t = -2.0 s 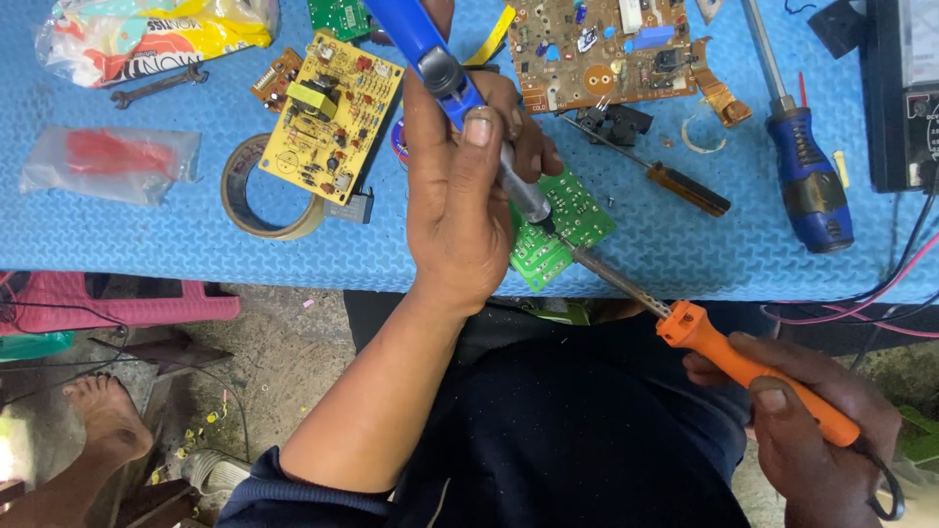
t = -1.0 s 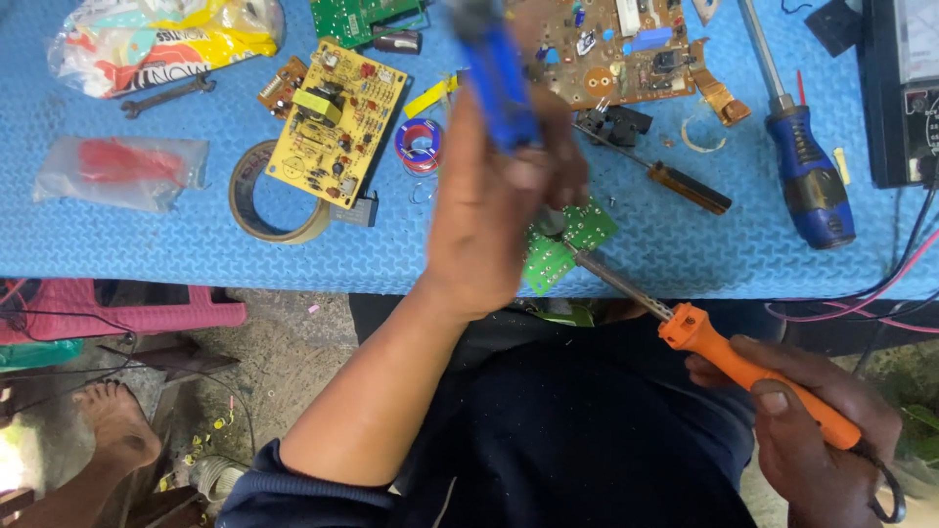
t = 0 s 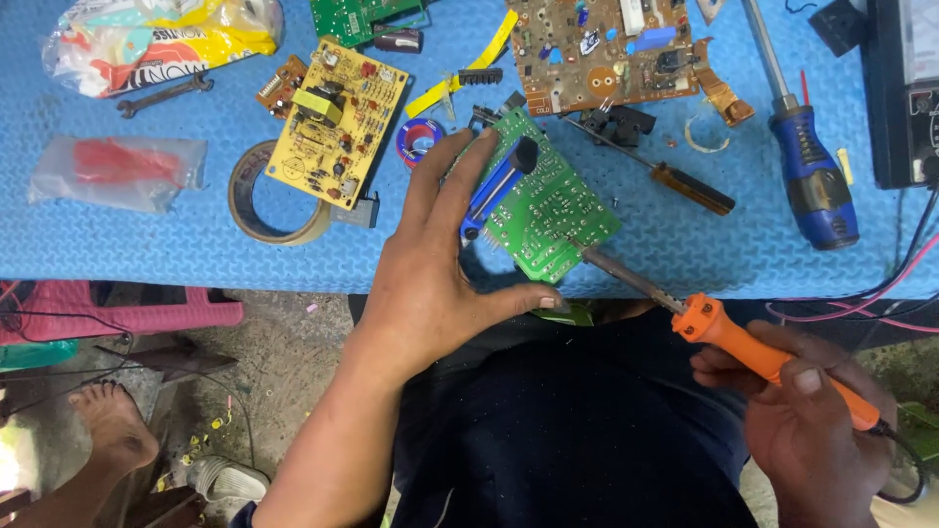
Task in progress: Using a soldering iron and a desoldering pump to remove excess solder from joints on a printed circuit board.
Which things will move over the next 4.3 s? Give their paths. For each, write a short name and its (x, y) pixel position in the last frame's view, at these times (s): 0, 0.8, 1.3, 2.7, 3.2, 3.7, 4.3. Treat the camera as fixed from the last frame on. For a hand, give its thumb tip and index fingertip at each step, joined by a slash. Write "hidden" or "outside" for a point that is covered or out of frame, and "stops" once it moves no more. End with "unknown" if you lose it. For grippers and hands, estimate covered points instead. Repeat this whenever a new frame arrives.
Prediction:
orange soldering iron: (719, 329) (707, 340) stops
blue and silver desoldering pump: (489, 197) (485, 201) (485, 200) (306, 168) (415, 131) (416, 131) (428, 125)
left hand: (559, 300)/(494, 138) (556, 301)/(490, 141) (556, 302)/(490, 140) (225, 136)/(315, 134) (411, 114)/(400, 48) (418, 119)/(401, 59) (439, 116)/(417, 44)
right hand: (792, 362)/(751, 325) (775, 385)/(757, 338) (773, 386)/(753, 341) (764, 381)/(751, 329) stops

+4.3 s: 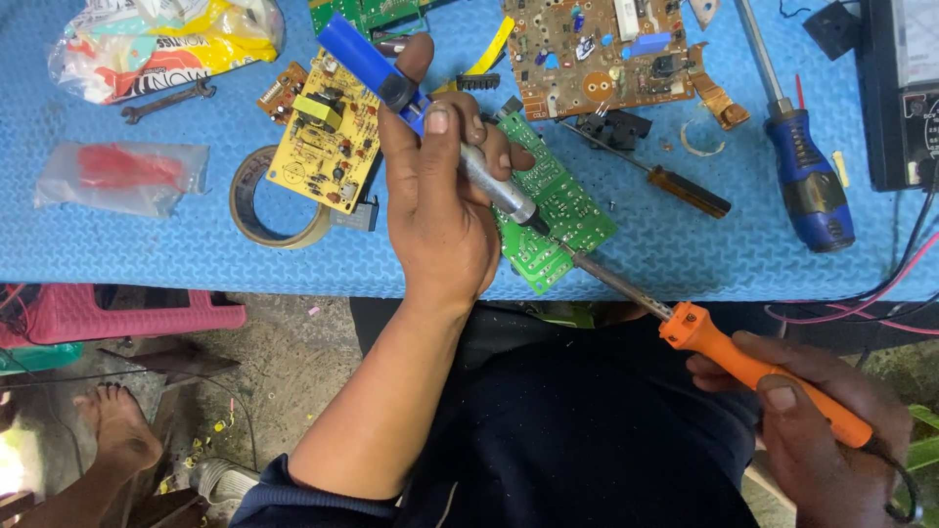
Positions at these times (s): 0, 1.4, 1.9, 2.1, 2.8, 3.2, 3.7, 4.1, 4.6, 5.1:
orange soldering iron: (703, 337) (704, 339) (708, 335) (708, 337) (720, 329) (714, 330) (711, 335) stops
blue and silver desoldering pump: (431, 126) (506, 122) (540, 125) (447, 110) (492, 192) (490, 193) (486, 197) (486, 195) (390, 131) (458, 129)
left hand: (442, 116)/(420, 46) (534, 138)/(532, 39) (558, 147)/(597, 86) (463, 113)/(473, 72) (552, 302)/(497, 138) (553, 300)/(494, 133) (549, 305)/(487, 139) (553, 306)/(490, 138) (414, 141)/(386, 38) (476, 130)/(471, 41)
right hand: (765, 381)/(746, 332) (767, 380)/(751, 336) (769, 386)/(756, 332) (772, 380)/(753, 332) (795, 361)/(762, 320) (789, 365)/(756, 325) (778, 375)/(756, 327) (771, 376)/(752, 329) (773, 375)/(748, 331) (770, 383)/(756, 330)

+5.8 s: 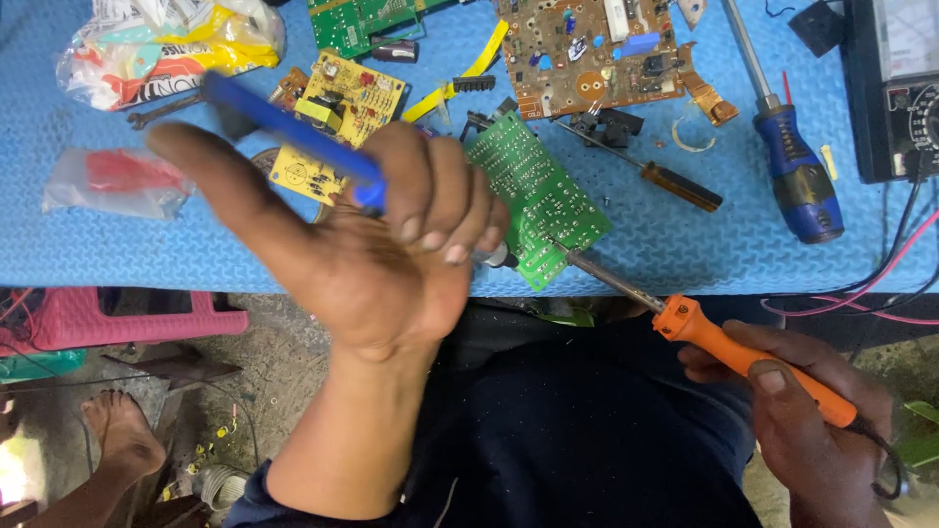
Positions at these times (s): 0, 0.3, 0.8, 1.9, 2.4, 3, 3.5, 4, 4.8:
orange soldering iron: (695, 330) (696, 327) (695, 330) (699, 334) (698, 325) (863, 261) (889, 150) (733, 116) (756, 176)
blue and silver desoldering pump: (362, 179) (342, 163) (430, 135) (557, 165) (505, 170) (499, 188) (486, 195) (503, 220) (494, 209)
green circuit board with heatsink: (533, 197) (533, 197) (533, 197) (533, 197) (533, 197) (527, 201) (591, 218) (601, 252) (567, 218)
left hand: (181, 175)/(395, 235) (300, 130)/(368, 167) (445, 126)/(458, 71) (589, 218)/(603, 151) (566, 297)/(511, 109) (556, 291)/(499, 127) (532, 245)/(537, 154) (511, 220)/(566, 183) (566, 309)/(514, 124)
right hand: (760, 368)/(738, 323) (760, 364)/(739, 320) (755, 366)/(737, 322) (759, 370)/(738, 328) (763, 361)/(737, 318) outside/(910, 266) (774, 298)/(909, 233) (636, 287)/(721, 197) (713, 273)/(768, 232)

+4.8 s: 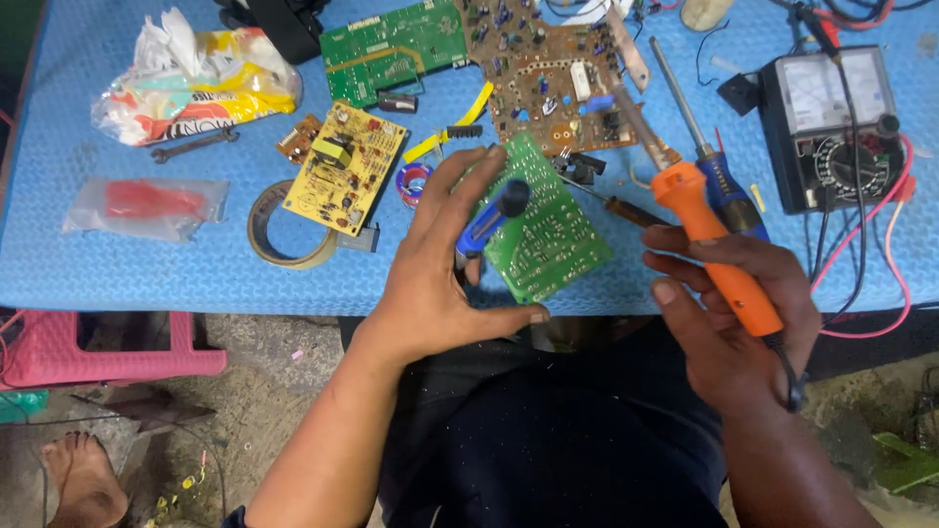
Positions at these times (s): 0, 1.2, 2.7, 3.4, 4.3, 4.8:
orange soldering iron: (690, 205) (671, 180) (673, 203) (603, 207) (762, 287) (702, 334)
green circuit board with heatsink: (540, 223) (568, 254) (562, 235) (531, 219) (531, 213) (539, 211)
left hand: (544, 314)/(499, 160) (513, 249)/(531, 202) (545, 281)/(516, 195) (534, 283)/(497, 227) (536, 290)/(503, 227) (541, 292)/(511, 197)
right hand: (664, 285)/(703, 249) (612, 306)/(673, 245) (601, 307)/(676, 273) (577, 270)/(591, 262) (829, 336)/(794, 268) (765, 361)/(718, 317)

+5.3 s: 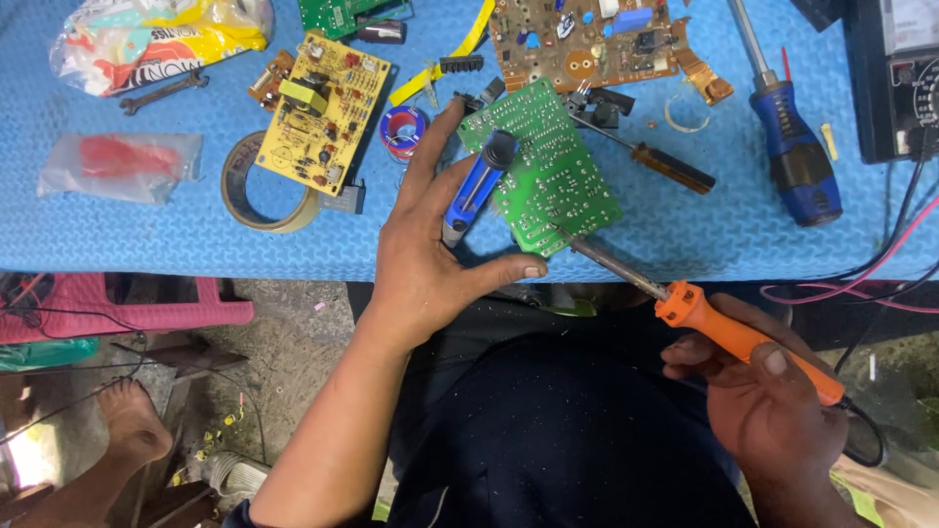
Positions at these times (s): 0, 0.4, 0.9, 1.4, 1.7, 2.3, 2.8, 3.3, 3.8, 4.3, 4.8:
orange soldering iron: (698, 315) (695, 330) (696, 328) (790, 293) (836, 295) (777, 305) (721, 295) (713, 295) (711, 307) (713, 311) (707, 317)
blue and silver desoldering pump: (471, 194) (473, 194) (476, 195) (482, 163) (463, 121) (479, 157) (480, 171) stops
green circuit board with heatsink: (544, 169) (544, 167) (542, 169) (557, 158) (568, 134) (545, 153) (538, 153) stops
left hand: (542, 268)/(499, 148) (545, 270)/(503, 150) (540, 274)/(498, 150) (540, 226)/(499, 134) (538, 182)/(506, 117) (531, 226)/(481, 127) (542, 251)/(489, 136) (542, 250)/(487, 136) (542, 253)/(482, 139) (539, 253)/(477, 142) (538, 253)/(475, 142)
right hand: (763, 351)/(716, 300) (759, 371)/(718, 320) (758, 368)/(727, 323) (871, 352)/(829, 287) (936, 371)/(877, 289) (869, 355)/(816, 296) (793, 331)/(751, 288) (790, 341)/(749, 291) (771, 350)/(752, 298) (780, 360)/(759, 312) (759, 367)/(748, 316)

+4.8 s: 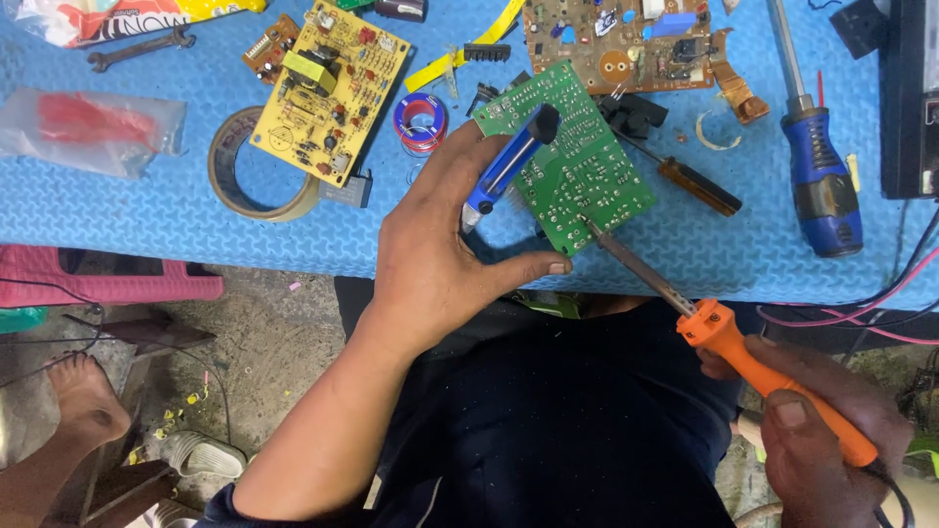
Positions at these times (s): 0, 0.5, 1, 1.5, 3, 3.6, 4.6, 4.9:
orange soldering iron: (722, 339) (717, 337) (714, 339) (715, 327) (685, 349) stops
blue and silver desoldering pump: (502, 170) (503, 174) (492, 164) (493, 129) (484, 121) (486, 124) (451, 121) (389, 118)
left hand: (561, 265)/(503, 140) (563, 266)/(509, 139) (537, 232)/(503, 127) (525, 181)/(497, 95) (522, 177)/(489, 97) (525, 183)/(493, 100) (468, 179)/(464, 97) (389, 140)/(419, 203)
right hand: (775, 396)/(762, 340) (769, 391)/(757, 339) (767, 394)/(756, 342) (779, 376)/(748, 324) (735, 408)/(717, 353) (733, 414)/(718, 358) (727, 421)/(716, 363) (724, 417)/(718, 359)

